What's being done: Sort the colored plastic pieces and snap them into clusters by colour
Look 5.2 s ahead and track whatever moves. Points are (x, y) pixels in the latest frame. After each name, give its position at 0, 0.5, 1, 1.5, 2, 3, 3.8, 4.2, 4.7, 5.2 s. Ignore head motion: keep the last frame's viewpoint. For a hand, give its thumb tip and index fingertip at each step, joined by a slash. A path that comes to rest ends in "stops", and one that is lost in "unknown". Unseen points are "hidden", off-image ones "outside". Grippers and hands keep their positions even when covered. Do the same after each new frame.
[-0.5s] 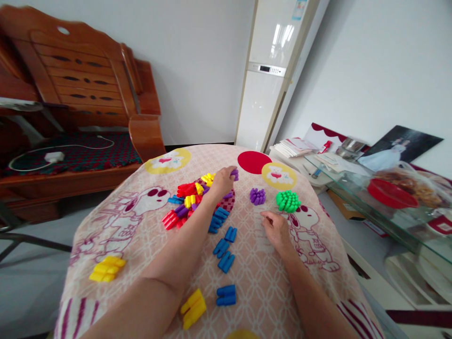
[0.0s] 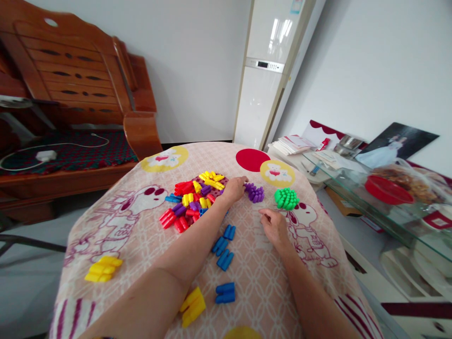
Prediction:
purple plastic piece: (206, 190) (206, 190) (211, 184) (216, 178) (243, 187) (248, 189) hidden hidden hidden hidden
purple plastic piece: (221, 192) (221, 192) (221, 192) (221, 192) hidden hidden (237, 188) (242, 186) (244, 186) (246, 187)
left hand: (242, 187)/(247, 182) (244, 189)/(252, 180) (228, 184)/(232, 180) (216, 186)/(219, 183) (244, 189)/(245, 183) (223, 195)/(228, 190) (239, 194)/(240, 190) (241, 190)/(243, 185) (241, 189)/(246, 180) (206, 188)/(206, 181)

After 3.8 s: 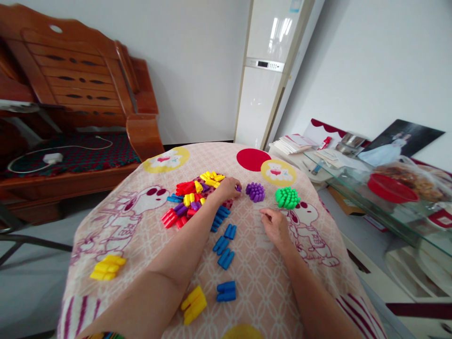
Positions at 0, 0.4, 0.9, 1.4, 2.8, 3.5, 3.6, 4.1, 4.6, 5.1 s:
purple plastic piece: (196, 206) (196, 206) (196, 206) hidden hidden hidden (201, 200) (247, 197) (248, 196) hidden
left hand: (239, 194)/(241, 190) (242, 190)/(244, 185) (242, 189)/(247, 180) (207, 188)/(207, 181) (231, 181)/(234, 180) (196, 201)/(203, 199) (201, 194)/(207, 194) (246, 196)/(248, 195) (242, 193)/(240, 192) (177, 214)/(178, 206)

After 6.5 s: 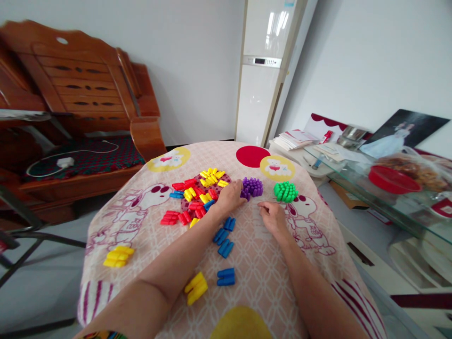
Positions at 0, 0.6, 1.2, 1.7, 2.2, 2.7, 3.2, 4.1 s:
yellow plastic piece: (196, 288) (196, 288) (196, 288) (196, 288) (198, 267) (194, 223) (194, 223) hidden
blue plastic piece: hidden hidden hidden hidden hidden hidden (221, 206) (231, 202)
left hand: (245, 199)/(242, 191) (250, 198)/(241, 193) (179, 187)/(178, 184) (159, 243)/(159, 229) (203, 269)/(209, 244) (230, 251)/(236, 225) (224, 228)/(235, 229) (229, 203)/(235, 197)
right hand: (262, 209)/(256, 206) (263, 209)/(256, 206) (262, 209)/(257, 206) (263, 209)/(258, 206) (264, 209)/(257, 206) (263, 209)/(256, 207) (278, 207)/(272, 206) (301, 197)/(297, 197)

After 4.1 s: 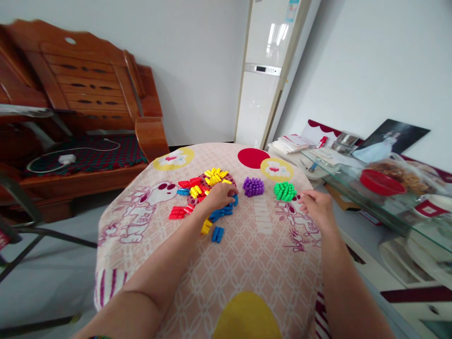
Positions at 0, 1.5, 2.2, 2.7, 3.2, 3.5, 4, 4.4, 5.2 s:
blue plastic piece: (184, 192) (184, 192) (184, 192) (184, 192) (184, 192) (185, 188) (186, 181) (259, 206) (272, 209)
blue plastic piece: (234, 200) (299, 210) (298, 211) (298, 211) (298, 211) (298, 211) (298, 211) hidden hidden
left hand: (233, 201)/(238, 195) (222, 199)/(225, 197) (216, 194)/(224, 191) (211, 194)/(217, 193) (221, 203)/(231, 195) (196, 185)/(194, 180) (188, 185)/(188, 179) (254, 206)/(258, 202) (260, 216)/(263, 212)
right hand: (300, 196)/(296, 195) (300, 207)/(304, 206) (303, 203)/(303, 201) (300, 203)/(298, 202) (298, 204)/(296, 203) (297, 204)/(295, 203) (305, 201)/(303, 201) (279, 206)/(276, 210) (278, 207)/(276, 212)

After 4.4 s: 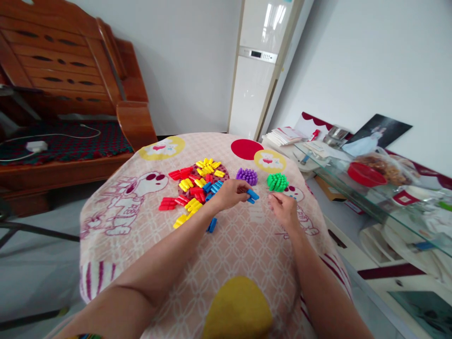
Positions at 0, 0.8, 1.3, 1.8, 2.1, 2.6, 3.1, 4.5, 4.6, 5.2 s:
blue plastic piece: (252, 196) (265, 199) (283, 201) (289, 201) (288, 202) (288, 202) (288, 202) hidden hidden hidden
blue plastic piece: hidden hidden hidden hidden (219, 187) (224, 184) (250, 208) (287, 204) (288, 203) hidden
left hand: (247, 197)/(251, 193) (253, 206)/(256, 202) (251, 205)/(254, 203) (250, 204)/(253, 202) (244, 198)/(247, 195) (224, 186)/(226, 182) (250, 209)/(254, 203) (244, 194)/(247, 190) (234, 186)/(238, 182) (210, 188)/(213, 186)
right hand: (271, 197)/(268, 201) (270, 198)/(268, 202) (284, 203)/(287, 209) (292, 202)/(293, 207) (291, 198)/(295, 203) (288, 195)/(287, 200) (254, 208)/(251, 207) (289, 206)/(292, 212) (288, 204)/(292, 211) (274, 200)/(278, 208)

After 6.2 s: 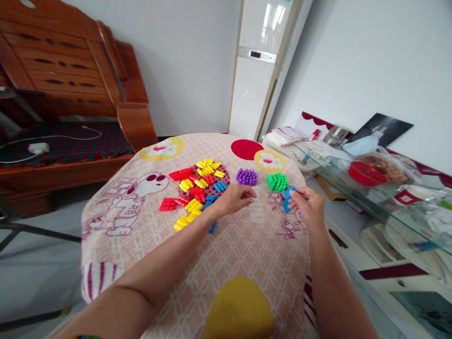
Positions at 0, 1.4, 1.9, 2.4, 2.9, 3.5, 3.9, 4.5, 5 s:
blue plastic piece: (213, 227) (213, 227) (213, 227) (215, 224) (250, 203) (282, 202) (282, 201) hidden hidden
blue plastic piece: (289, 195) (289, 205) hidden hidden hidden hidden hidden hidden hidden
blue plastic piece: (220, 186) (220, 186) (220, 186) (220, 186) (220, 186) (220, 186) (222, 186) (227, 189) (249, 199)
left hand: (252, 202)/(255, 200) (248, 202)/(252, 202) (216, 188)/(221, 186) (216, 189)/(220, 187) (225, 191)/(229, 191) (223, 186)/(226, 184) (219, 184)/(224, 179) (228, 190)/(228, 186) (247, 199)/(246, 194)
right hand: (290, 193)/(290, 194) (290, 212)/(297, 205) (280, 200)/(282, 204) (215, 236)/(209, 233) (254, 204)/(254, 205) (283, 196)/(286, 197) (286, 193)/(289, 195) (272, 195)/(271, 198) (255, 204)/(253, 205)

